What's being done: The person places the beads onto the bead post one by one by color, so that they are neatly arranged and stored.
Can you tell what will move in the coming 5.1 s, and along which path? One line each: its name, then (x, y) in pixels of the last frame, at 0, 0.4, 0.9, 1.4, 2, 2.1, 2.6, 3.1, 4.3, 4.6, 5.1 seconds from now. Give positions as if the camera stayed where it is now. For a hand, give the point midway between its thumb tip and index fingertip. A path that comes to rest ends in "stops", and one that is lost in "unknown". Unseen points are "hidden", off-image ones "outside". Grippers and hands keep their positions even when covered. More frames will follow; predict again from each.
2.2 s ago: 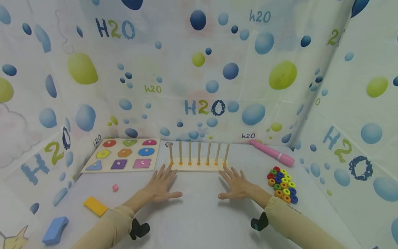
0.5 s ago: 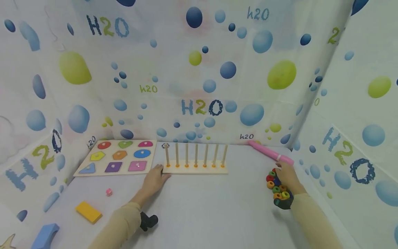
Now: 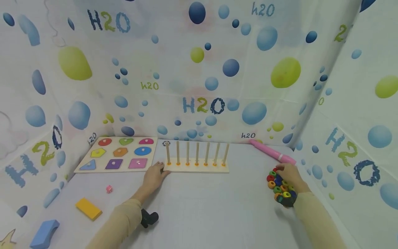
red bead: (276, 170) (275, 167) (248, 141) (193, 134) (167, 140) (168, 141) (169, 161) stops
red bead: (270, 178) (270, 178) (270, 178) (270, 178) (270, 178) (270, 178) (270, 178) hidden (269, 177) (268, 176) (265, 164)
right hand: (272, 170) (271, 167) (243, 140) (188, 133) (162, 139) (162, 140) (171, 135) (223, 127) (266, 173) (264, 174) (260, 162)

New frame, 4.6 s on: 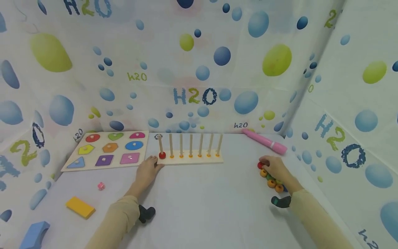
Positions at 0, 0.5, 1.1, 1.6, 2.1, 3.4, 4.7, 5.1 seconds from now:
red bead: (261, 165) (257, 154) (232, 126) (189, 125) (162, 134) (162, 152) stops
right hand: (256, 164) (253, 152) (228, 124) (184, 123) (156, 132) (204, 117) (261, 158) (261, 159)

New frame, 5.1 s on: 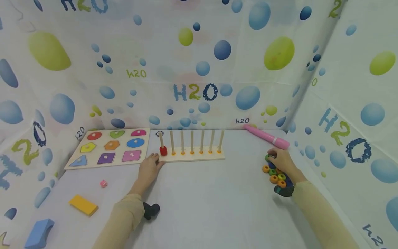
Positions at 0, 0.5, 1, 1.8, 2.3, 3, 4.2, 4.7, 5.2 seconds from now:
green bead: (268, 158) (262, 147) (243, 130) (185, 125) (171, 131) (173, 152) stops
right hand: (263, 155) (257, 144) (238, 126) (180, 123) (165, 128) (171, 124) (234, 134) (258, 155) (270, 169)

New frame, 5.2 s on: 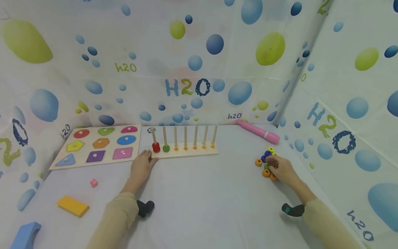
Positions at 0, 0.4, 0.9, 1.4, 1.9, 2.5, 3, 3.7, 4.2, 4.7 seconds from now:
green bead: (267, 166) (265, 166) (259, 155) (247, 137) (219, 118) (175, 122) (164, 127) (166, 145) stops
right hand: (262, 163) (261, 164) (256, 152) (243, 134) (216, 116) (170, 122) (158, 125) (168, 121) (206, 113) (236, 136)

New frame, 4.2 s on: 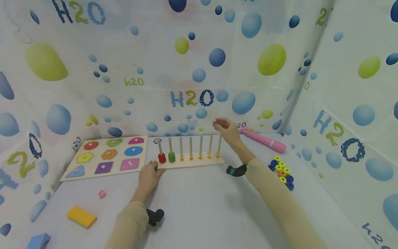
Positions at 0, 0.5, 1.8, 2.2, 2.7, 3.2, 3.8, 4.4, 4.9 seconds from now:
orange bead: (265, 173) (265, 173) (264, 172) (253, 152) (208, 129) (181, 135) (181, 158) stops
right hand: (210, 123) (241, 144) (257, 169) (246, 149) (203, 127) (176, 133) (174, 132) (200, 129) (239, 143)

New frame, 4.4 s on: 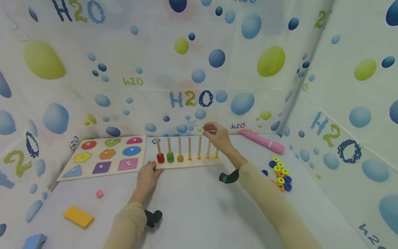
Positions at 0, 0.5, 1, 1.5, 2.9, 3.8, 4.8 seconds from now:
orange bead: (270, 183) (270, 183) (270, 183) (270, 182) (200, 131) (179, 136) (180, 154)
right hand: (200, 129) (237, 144) (263, 168) (263, 181) (195, 129) (172, 133) (215, 129)

